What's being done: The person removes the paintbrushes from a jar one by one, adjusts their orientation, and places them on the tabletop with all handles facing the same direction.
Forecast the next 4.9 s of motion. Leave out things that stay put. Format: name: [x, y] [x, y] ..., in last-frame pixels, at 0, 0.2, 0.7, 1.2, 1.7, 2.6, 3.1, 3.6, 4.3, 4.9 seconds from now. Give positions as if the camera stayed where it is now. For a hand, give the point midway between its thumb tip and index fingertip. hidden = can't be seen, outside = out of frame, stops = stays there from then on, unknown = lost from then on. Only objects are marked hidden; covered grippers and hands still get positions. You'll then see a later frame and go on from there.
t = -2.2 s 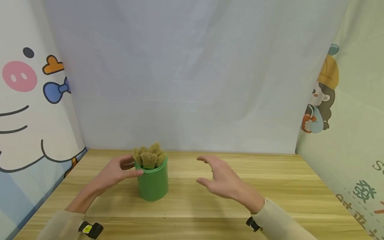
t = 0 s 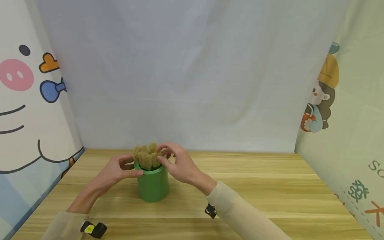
narrow orange-handled paintbrush: hidden hidden [158, 156] [159, 148] [163, 139] [195, 148] [198, 173] [193, 185] [191, 193] [192, 196]
right hand: [156, 153] [156, 155] [158, 152] [161, 141] [166, 123] [195, 127] [196, 149] [192, 159] [189, 168] [189, 172]

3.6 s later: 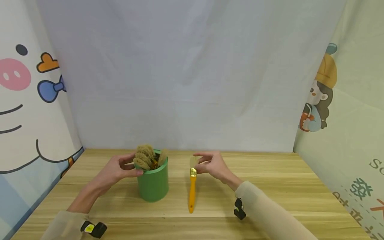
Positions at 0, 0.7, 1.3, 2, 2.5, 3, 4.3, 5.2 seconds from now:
narrow orange-handled paintbrush: [193, 185] [191, 193] [191, 196] stops
right hand: [192, 159] [188, 167] [188, 171] [189, 173] [189, 173] [189, 166] [160, 154] [159, 150]

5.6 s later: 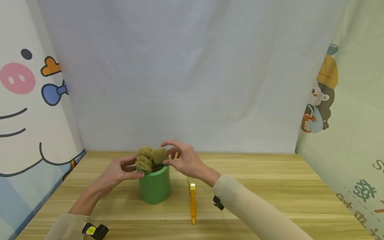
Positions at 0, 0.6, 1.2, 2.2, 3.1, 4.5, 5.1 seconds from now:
wide orange-handled paintbrush: [159, 158] [158, 158] [159, 157] [166, 140] [192, 149] [208, 187] [208, 195]
right hand: [161, 152] [160, 153] [160, 146] [169, 123] [193, 132] [207, 161] [207, 169]

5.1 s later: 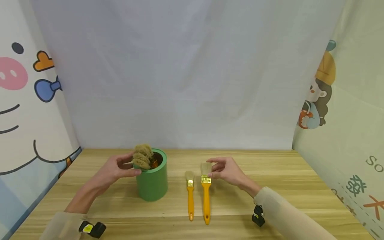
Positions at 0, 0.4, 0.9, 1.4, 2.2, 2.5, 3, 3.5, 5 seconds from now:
right hand: [205, 166] [203, 170] [202, 172] [202, 172] [203, 170] [205, 167] [200, 167] [185, 169] [145, 165]

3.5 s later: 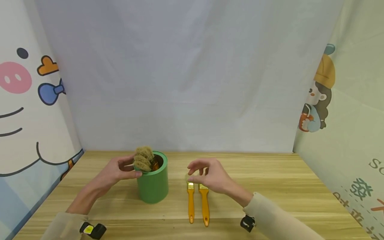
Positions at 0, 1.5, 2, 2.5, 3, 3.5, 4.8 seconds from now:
wide orange-handled paintbrush: hidden hidden [145, 163] [149, 163] [148, 164] [148, 164] [154, 160]
right hand: [185, 171] [145, 167] [151, 156] [152, 154] [151, 156] [150, 159] [155, 153]

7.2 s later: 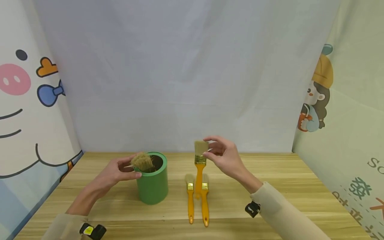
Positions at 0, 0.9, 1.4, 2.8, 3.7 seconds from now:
wide orange-handled paintbrush: [200, 169] [220, 186] [221, 190] [219, 197] [219, 198]
right hand: [200, 146] [219, 160] [219, 164] [215, 173] [214, 174]

